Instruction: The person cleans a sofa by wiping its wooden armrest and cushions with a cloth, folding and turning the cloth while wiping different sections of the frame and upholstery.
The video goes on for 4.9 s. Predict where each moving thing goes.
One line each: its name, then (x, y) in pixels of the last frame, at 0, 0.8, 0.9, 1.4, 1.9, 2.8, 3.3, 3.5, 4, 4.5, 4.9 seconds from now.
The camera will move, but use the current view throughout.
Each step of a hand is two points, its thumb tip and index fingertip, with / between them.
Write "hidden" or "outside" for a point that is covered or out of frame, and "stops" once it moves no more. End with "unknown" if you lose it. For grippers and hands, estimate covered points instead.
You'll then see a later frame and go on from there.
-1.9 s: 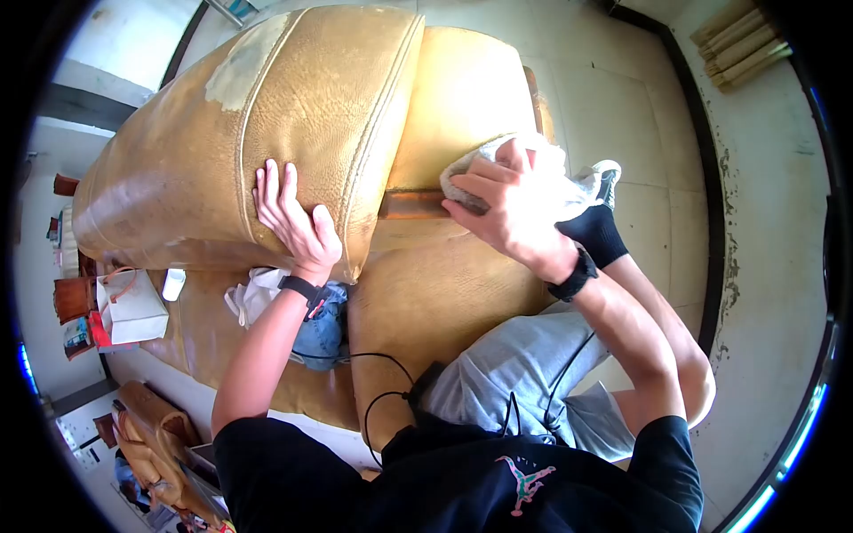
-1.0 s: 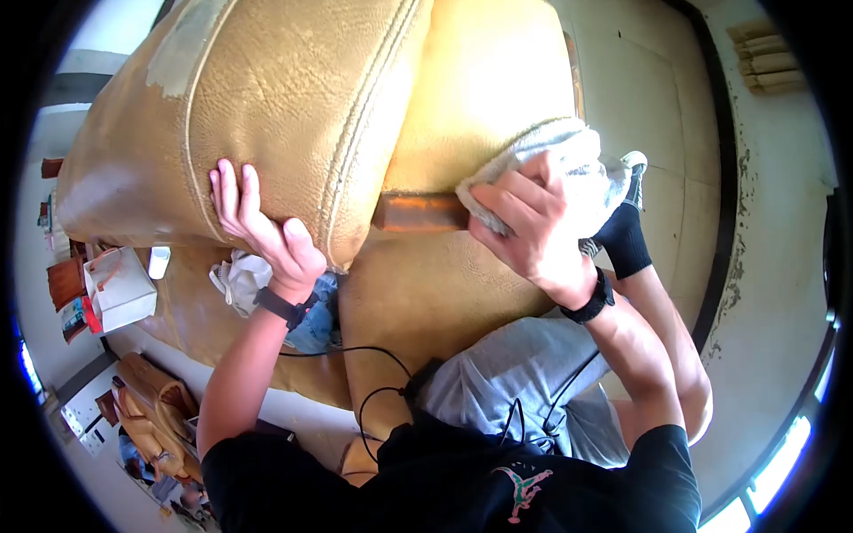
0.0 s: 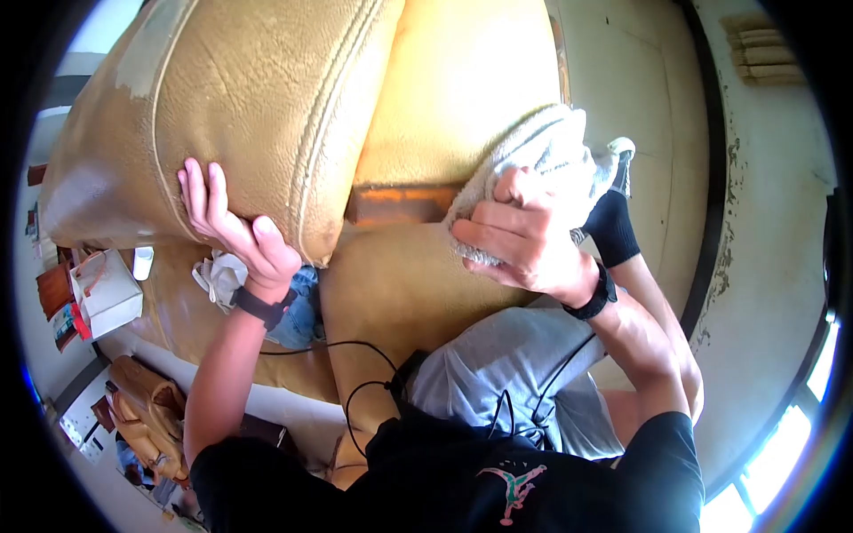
light grey towel: (540, 167) (541, 164) (566, 159) (571, 158) (563, 164) (540, 129) (458, 134) (442, 143) (409, 152) (415, 112) (411, 121)
left hand: (265, 216)/(208, 160) (264, 222)/(206, 161) (265, 217)/(207, 159) (264, 217)/(208, 160) (259, 219)/(207, 159) (264, 217)/(214, 157) (264, 221)/(221, 154) (263, 219)/(220, 153) (262, 219)/(216, 152) (267, 212)/(230, 149) (265, 216)/(233, 151)
right hand: (475, 261)/(459, 231) (577, 156)/(546, 143) (615, 128)/(567, 110) (617, 124)/(582, 103) (608, 133)/(568, 114) (648, 67)/(607, 45) (398, 218)/(378, 200) (403, 220)/(369, 204) (366, 249)/(342, 235) (431, 138)/(407, 127) (407, 195)/(386, 175)

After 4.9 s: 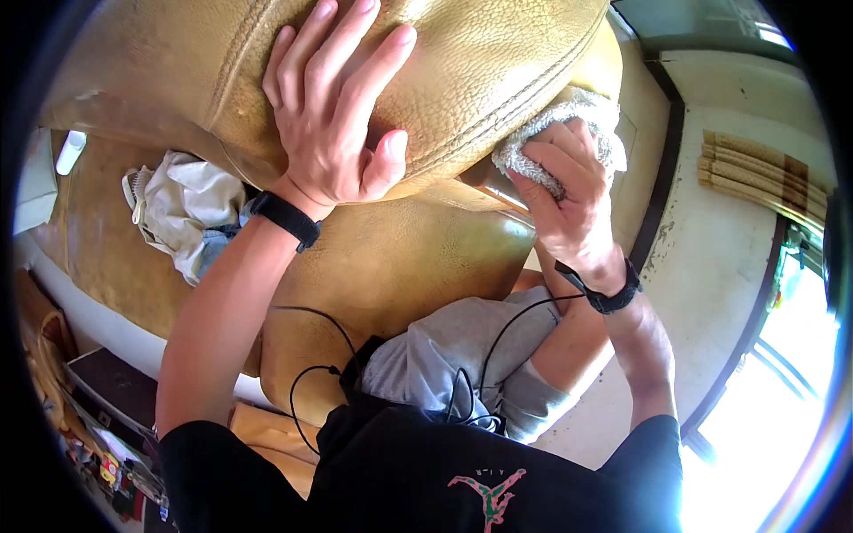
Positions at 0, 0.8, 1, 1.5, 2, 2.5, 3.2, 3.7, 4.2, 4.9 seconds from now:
light grey towel: (566, 131) (569, 144) (562, 153) (570, 147) (571, 150) (570, 151) (586, 156) (581, 152) stops
left hand: (400, 132)/(387, 38) (405, 136)/(390, 26) (407, 132)/(390, 20) (406, 130)/(392, 19) (413, 130)/(397, 19) (405, 128)/(396, 20) stops
right hand: (519, 181)/(519, 157) (517, 183)/(514, 162) (507, 220)/(499, 197) (504, 196)/(506, 169) (501, 196)/(501, 172) (503, 196)/(497, 175) (515, 203)/(513, 185) (514, 195)/(515, 169) (509, 194)/(503, 169) (508, 197)/(501, 181)

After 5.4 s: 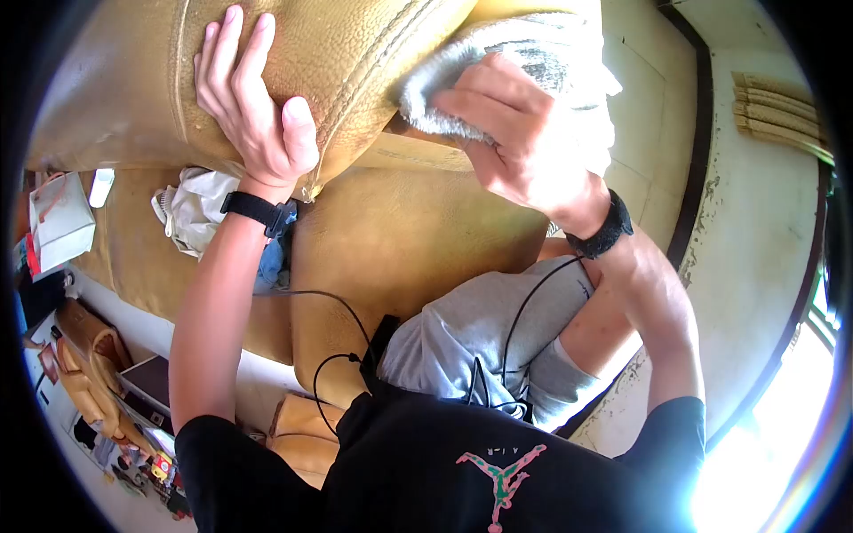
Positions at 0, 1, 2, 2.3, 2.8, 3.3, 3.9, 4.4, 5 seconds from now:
light grey towel: (526, 69) (508, 63) (582, 96) (583, 110) (579, 111) (577, 113) (566, 119) (578, 104) (586, 116)
left hand: (307, 96)/(269, 9) (298, 100)/(265, 13) (464, 153)/(482, 123) (448, 174)/(468, 141) (429, 144)/(454, 119) (443, 117)/(457, 96) (435, 140)/(447, 119) (454, 100)/(465, 83) (484, 125)/(493, 110)
right hand: (469, 141)/(441, 118) (481, 129)/(450, 102) (481, 173)/(482, 136) (482, 187)/(486, 157) (470, 157)/(480, 150) (462, 156)/(474, 153) (458, 167)/(468, 160) (476, 119)/(483, 119) (499, 141)/(506, 134)

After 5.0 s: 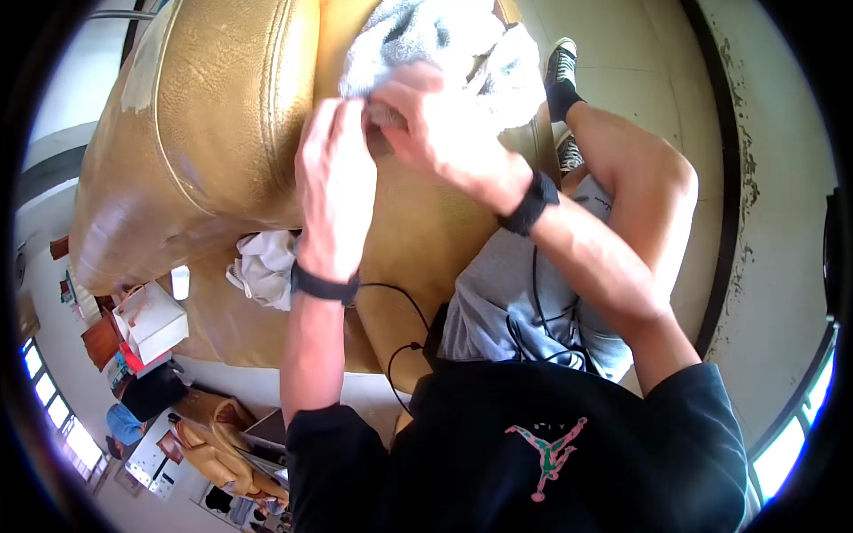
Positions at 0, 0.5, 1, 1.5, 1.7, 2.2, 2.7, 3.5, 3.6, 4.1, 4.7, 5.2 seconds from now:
light grey towel: (440, 51) (446, 58) (452, 70) (455, 68) (452, 62) (466, 55) (474, 65) (469, 74) (469, 69) (532, 99) (578, 225) (534, 197)
left hand: (358, 117)/(360, 102) (360, 113)/(362, 99) (369, 106)/(372, 91) (373, 104)/(377, 89) (375, 99)/(379, 87) (397, 90)/(399, 79) (409, 104)/(410, 95) (433, 163)/(437, 132) (452, 177)/(450, 139) (443, 215)/(439, 194) (556, 268)/(518, 152) (450, 264)/(418, 238)
right hand: (380, 120)/(380, 111) (382, 119)/(386, 113) (390, 113)/(393, 102) (393, 111)/(397, 105) (396, 110)/(400, 100) (413, 101)/(416, 89) (426, 114)/(430, 106) (454, 148)/(452, 126) (460, 145)/(455, 124) (590, 102)/(541, 69) (628, 178)/(569, 148) (612, 170)/(587, 157)

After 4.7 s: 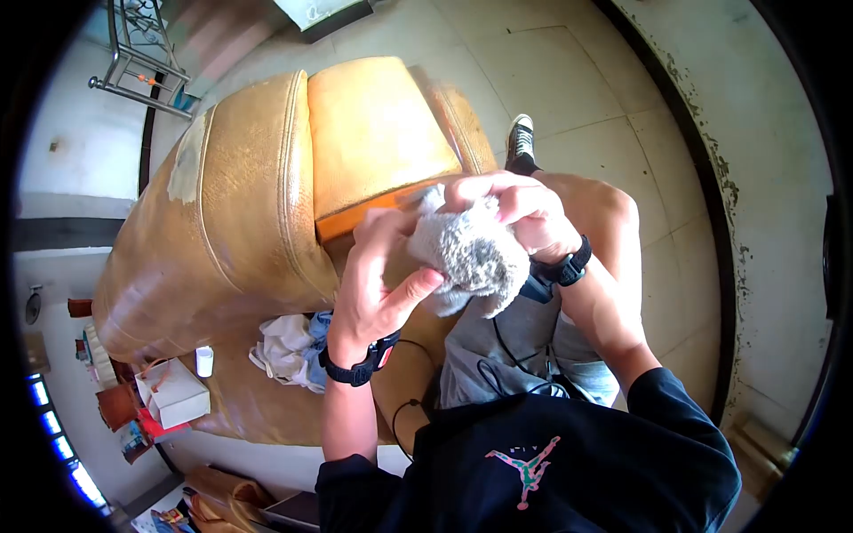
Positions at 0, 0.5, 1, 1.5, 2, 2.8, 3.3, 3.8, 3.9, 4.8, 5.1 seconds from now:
light grey towel: (467, 253) (451, 247) (396, 280) (369, 305) (398, 295) (415, 232) (435, 189) (416, 201) (424, 190) (446, 180) (424, 203)
left hand: (445, 278)/(425, 219) (409, 306)/(384, 289) (314, 295)/(300, 307) (324, 306)/(295, 345) (392, 314)/(350, 314) (317, 304)/(321, 263) (386, 211)/(387, 205) (347, 231)/(350, 224) (368, 221)/(373, 215) (408, 198)/(410, 191) (336, 222)/(332, 217)
right hand: (498, 214)/(451, 207) (491, 213)/(476, 211) (509, 240)/(488, 244) (409, 323)/(407, 310) (399, 316)/(392, 302) (401, 256)/(383, 240) (412, 216)/(411, 212) (375, 233)/(373, 229) (401, 224)/(399, 221) (435, 198)/(434, 197) (361, 219)/(363, 219)

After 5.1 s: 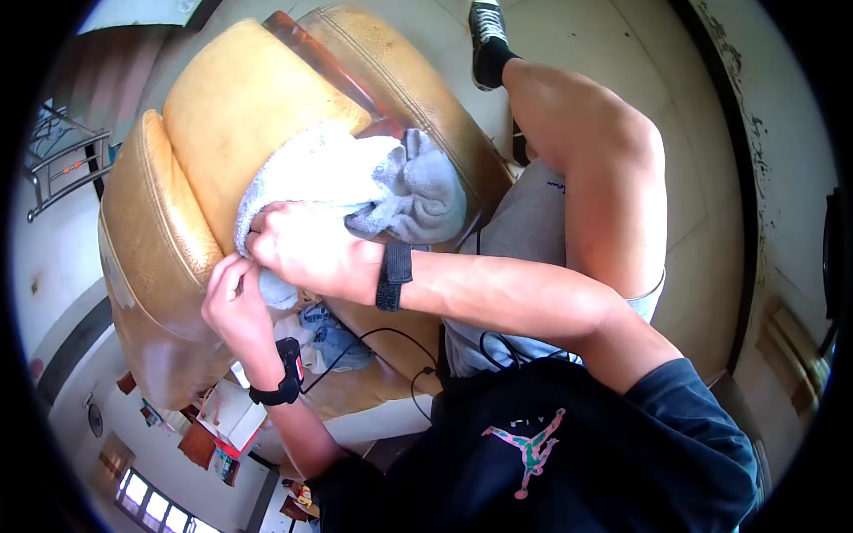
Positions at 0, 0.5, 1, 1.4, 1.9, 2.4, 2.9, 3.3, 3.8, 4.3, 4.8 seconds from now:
light grey towel: (340, 184) (339, 153) (359, 155) (327, 190) (326, 159) (348, 178) (367, 127) (365, 159) (367, 140) (364, 157) (345, 145)
left hand: (251, 262)/(245, 258) (272, 233)/(269, 226) (331, 169)/(333, 161) (237, 284)/(231, 276) (309, 191)/(306, 183) (248, 262)/(244, 255) (302, 197)/(299, 192) (266, 233)/(260, 228) (350, 171)/(349, 163) (276, 229)/(270, 224) (335, 186)/(330, 179)
right hand: (270, 252)/(274, 248) (299, 211)/(300, 212) (365, 152)/(365, 152) (251, 285)/(250, 277) (342, 161)/(335, 161) (269, 244)/(275, 243) (330, 176)/(330, 176) (294, 217)/(298, 215) (373, 140)/(364, 136) (311, 211)/(313, 208) (362, 149)/(345, 145)

